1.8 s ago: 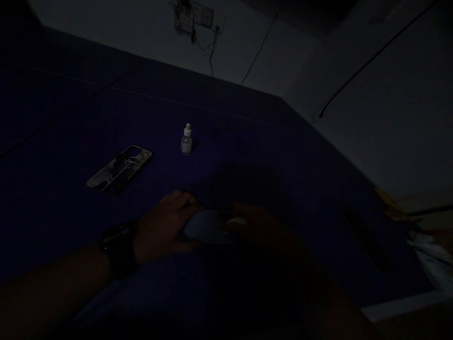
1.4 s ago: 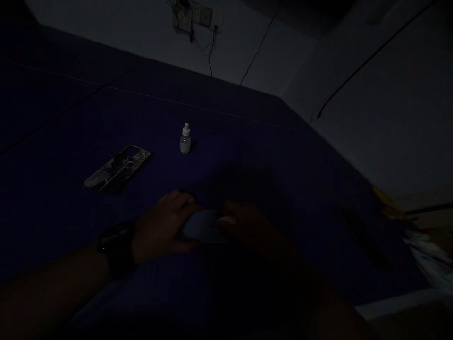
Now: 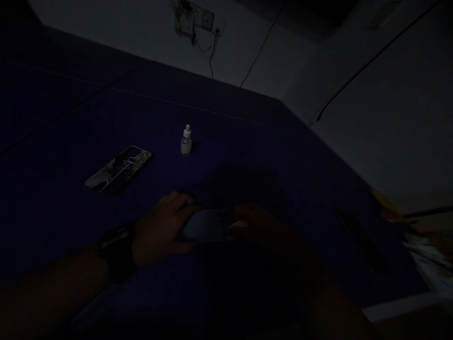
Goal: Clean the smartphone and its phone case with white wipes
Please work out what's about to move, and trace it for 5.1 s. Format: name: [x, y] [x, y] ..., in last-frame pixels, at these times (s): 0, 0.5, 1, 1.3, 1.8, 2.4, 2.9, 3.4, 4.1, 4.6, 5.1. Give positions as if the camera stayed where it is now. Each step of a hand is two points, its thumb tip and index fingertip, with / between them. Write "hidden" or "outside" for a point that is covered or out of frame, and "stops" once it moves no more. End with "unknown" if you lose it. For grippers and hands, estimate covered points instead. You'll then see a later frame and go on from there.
white wipe: [239, 226] [238, 220] [240, 229] [240, 224] [230, 229] [239, 228] [229, 225] [228, 210] [222, 214] [219, 207] [226, 216]
left hand: [198, 241]/[206, 214] [198, 241]/[207, 214] [198, 241]/[207, 214] [198, 242]/[207, 214] [198, 244]/[207, 214] [200, 244]/[207, 214] [199, 244]/[206, 215] [200, 253]/[203, 208] [194, 246]/[186, 216] stops
right hand: [229, 230]/[230, 225] [229, 227]/[232, 224] [228, 233]/[228, 226] [228, 229]/[229, 224] [226, 232]/[226, 227] [227, 230]/[227, 227] [222, 228]/[225, 226] [222, 210]/[229, 212] [213, 213]/[216, 211] [213, 211]/[218, 209] [214, 217]/[218, 212]

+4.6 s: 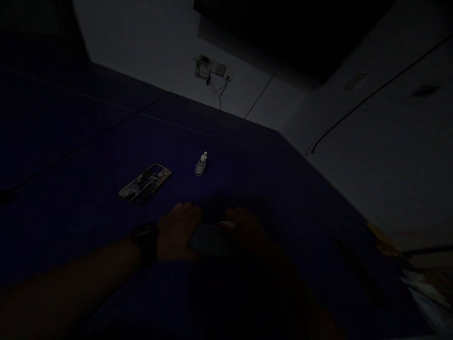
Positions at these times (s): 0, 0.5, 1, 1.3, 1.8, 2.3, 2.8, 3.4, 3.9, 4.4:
white wipe: [226, 225] [233, 234] [223, 231] [225, 233] [230, 228] [227, 237] [222, 233] [232, 231] [233, 245] [224, 244]
right hand: [221, 228]/[225, 227] [222, 234]/[225, 230] [219, 231]/[224, 229] [221, 232]/[225, 230] [223, 229]/[226, 229] [221, 233]/[225, 232] [218, 232]/[223, 230] [225, 229]/[230, 230] [226, 247]/[229, 243] [221, 246]/[225, 244]

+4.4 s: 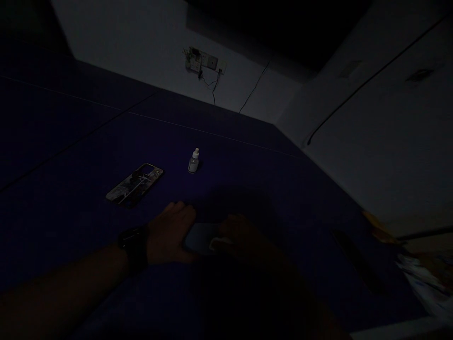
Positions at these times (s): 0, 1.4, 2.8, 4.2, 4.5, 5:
blue smartphone: [205, 239] [206, 238] [212, 229] [215, 233] stops
white wipe: [219, 242] [230, 243] [240, 226] [218, 224] [220, 220] [218, 226]
left hand: [199, 258]/[192, 231] [199, 259]/[193, 229] [199, 245]/[195, 221] [198, 251]/[197, 226] stops
right hand: [216, 244]/[220, 241] [219, 243]/[222, 240] [233, 227]/[237, 226] [212, 223]/[218, 222] [215, 220]/[220, 220] [212, 226]/[218, 225]

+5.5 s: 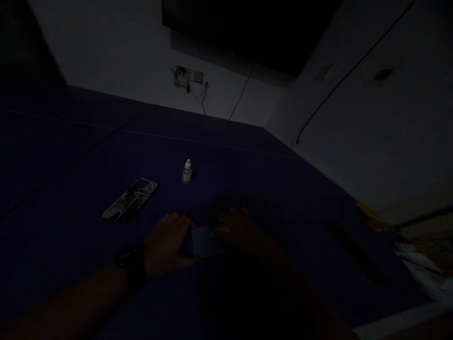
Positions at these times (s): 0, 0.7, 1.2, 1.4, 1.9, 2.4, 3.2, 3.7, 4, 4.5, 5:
white wipe: [221, 230] [219, 232] [224, 225] [218, 232] [226, 226] [219, 226] [224, 236] [220, 244] [223, 237] [229, 244] [229, 238]
right hand: [212, 231]/[217, 231] [211, 233]/[218, 232] [213, 228]/[219, 227] [212, 234]/[218, 232] [215, 228]/[221, 228] [214, 227]/[219, 228] [217, 241]/[220, 236] [216, 246]/[216, 242] [218, 240]/[221, 238] [220, 245]/[221, 242] [222, 244]/[223, 239]

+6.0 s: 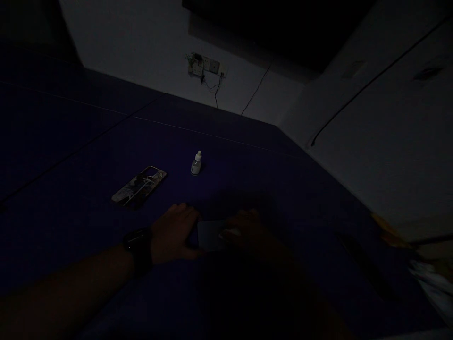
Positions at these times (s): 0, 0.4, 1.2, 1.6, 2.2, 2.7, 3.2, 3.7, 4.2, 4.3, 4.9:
white wipe: [230, 232] [227, 233] [238, 235] [229, 235] [235, 238] [229, 239] [238, 236] [227, 226] [217, 230] [225, 227] [214, 229]
right hand: [221, 236]/[225, 234] [219, 238]/[223, 236] [229, 237]/[228, 233] [223, 238]/[223, 234] [224, 241]/[225, 236] [225, 241]/[225, 237] [227, 239]/[226, 234] [227, 225]/[227, 222] [209, 230]/[214, 228] [213, 228]/[219, 226] [210, 227]/[215, 228]

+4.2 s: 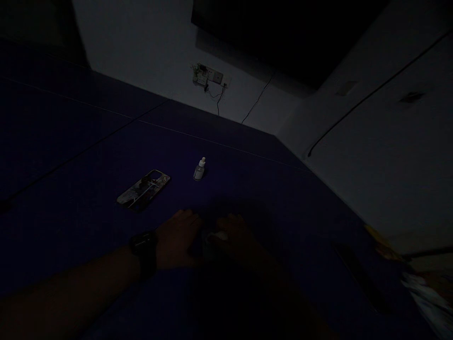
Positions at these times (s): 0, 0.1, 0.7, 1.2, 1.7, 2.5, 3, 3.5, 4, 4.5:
white wipe: [219, 236] [226, 233] [216, 235] [226, 234] [221, 231] [238, 227] [226, 238] [225, 228] [225, 237] [226, 229]
right hand: [210, 236]/[216, 234] [215, 234]/[220, 232] [211, 233]/[216, 234] [214, 234]/[218, 234] [214, 230]/[219, 232] [233, 226]/[234, 228] [216, 238]/[220, 236] [218, 232]/[223, 232] [217, 236]/[221, 234] [218, 229]/[222, 231]

